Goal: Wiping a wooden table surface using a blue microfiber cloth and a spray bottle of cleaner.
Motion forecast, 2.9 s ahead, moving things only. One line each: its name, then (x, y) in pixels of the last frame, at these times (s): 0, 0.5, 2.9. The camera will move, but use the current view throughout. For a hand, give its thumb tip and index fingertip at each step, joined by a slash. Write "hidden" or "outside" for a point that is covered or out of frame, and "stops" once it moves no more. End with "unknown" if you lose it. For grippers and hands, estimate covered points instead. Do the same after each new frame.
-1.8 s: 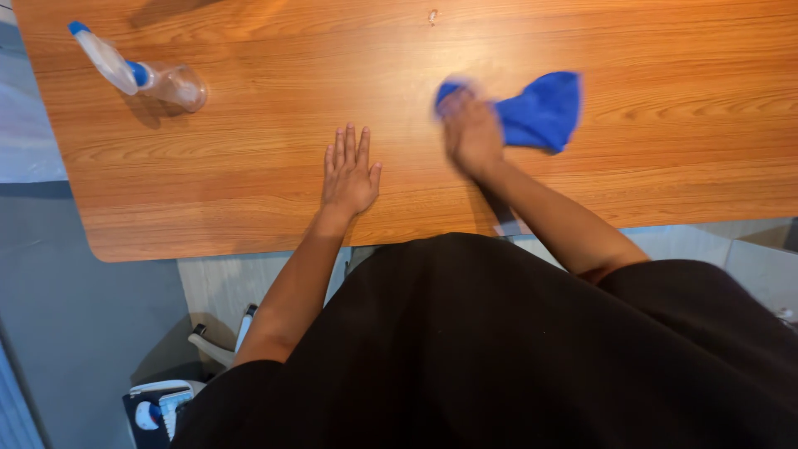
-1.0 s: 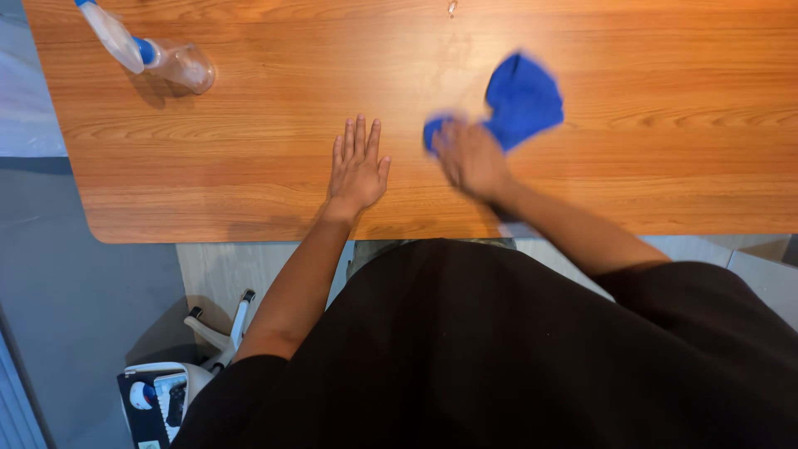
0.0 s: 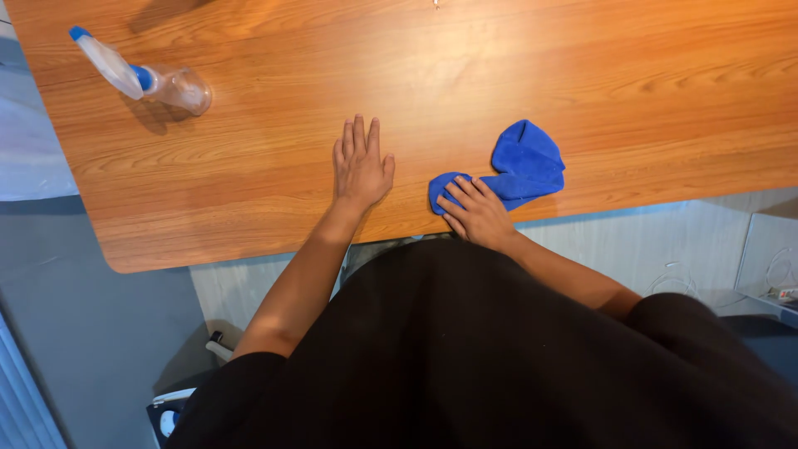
blue microfiber cloth: (514, 172) (535, 68) hidden
left hand: (390, 156)/(372, 119) (388, 101)/(363, 66) (388, 91)/(362, 55)
right hand: (447, 212)/(440, 192) (448, 75)/(450, 52) unknown

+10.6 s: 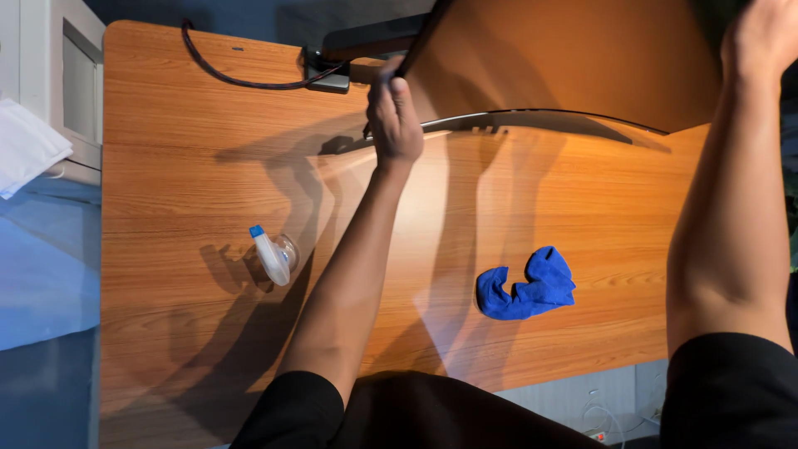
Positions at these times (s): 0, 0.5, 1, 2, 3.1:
blue microfiber cloth: (529, 289) (529, 289) (529, 289) (436, 252) (430, 238)
curved black monitor: (567, 60) (534, 73) (519, 72) (471, 102) (471, 102)
left hand: (397, 80)/(403, 56) (376, 59)/(385, 49) (344, 77)/(345, 60) (384, 269)/(375, 257) (379, 276)/(375, 258)

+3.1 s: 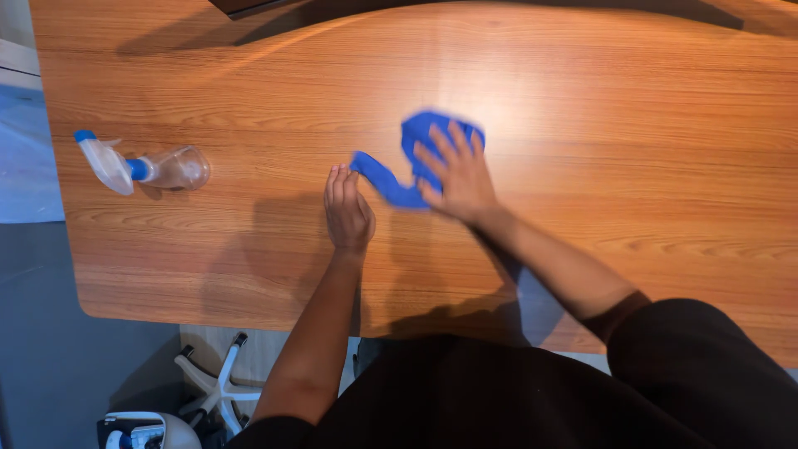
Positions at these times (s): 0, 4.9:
blue microfiber cloth: (424, 156) (404, 249)

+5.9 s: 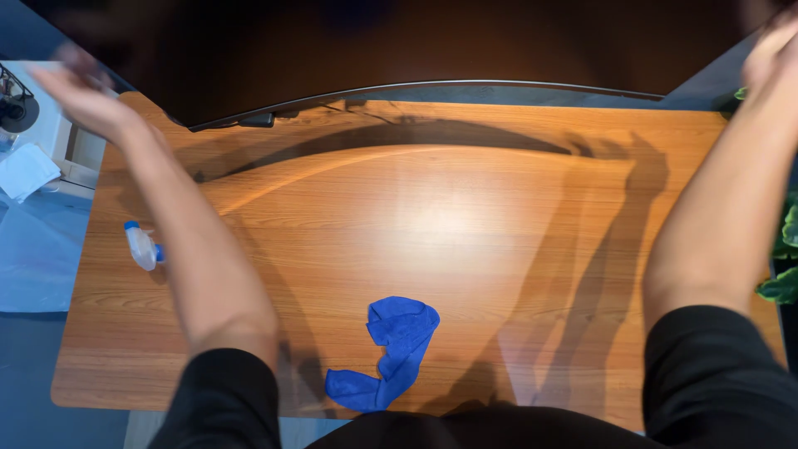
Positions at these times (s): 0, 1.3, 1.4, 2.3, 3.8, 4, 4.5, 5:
blue microfiber cloth: (394, 350) (394, 350) (394, 350) (394, 350) (394, 350) (394, 350) (387, 329) (439, 330)
curved black monitor: hidden (416, 65) (417, 64) (416, 50) (412, 59) (402, 41) (399, 28) hidden
left hand: (40, 67)/(79, 56) (194, 121)/(206, 95) (194, 118)/(205, 92) (185, 107)/(196, 80) (206, 98)/(221, 76) (208, 104)/(227, 74) (348, 273)/(363, 268) (352, 378)/(354, 371)

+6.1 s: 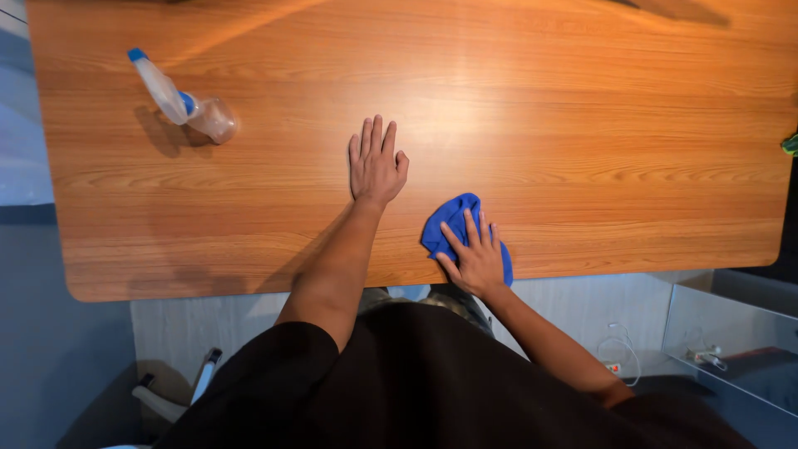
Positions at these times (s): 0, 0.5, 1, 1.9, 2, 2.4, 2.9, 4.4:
blue microfiber cloth: (461, 237) (472, 125) (451, 187) (469, 172) (472, 116) (485, 52) (490, 191) (488, 38)
right hand: (442, 248)/(445, 218) (447, 132)/(451, 102) (446, 208)/(431, 187) (437, 199)/(444, 169) (440, 137)/(449, 113) (453, 68)/(451, 38) (451, 209)/(454, 188) (434, 46)/(440, 21)

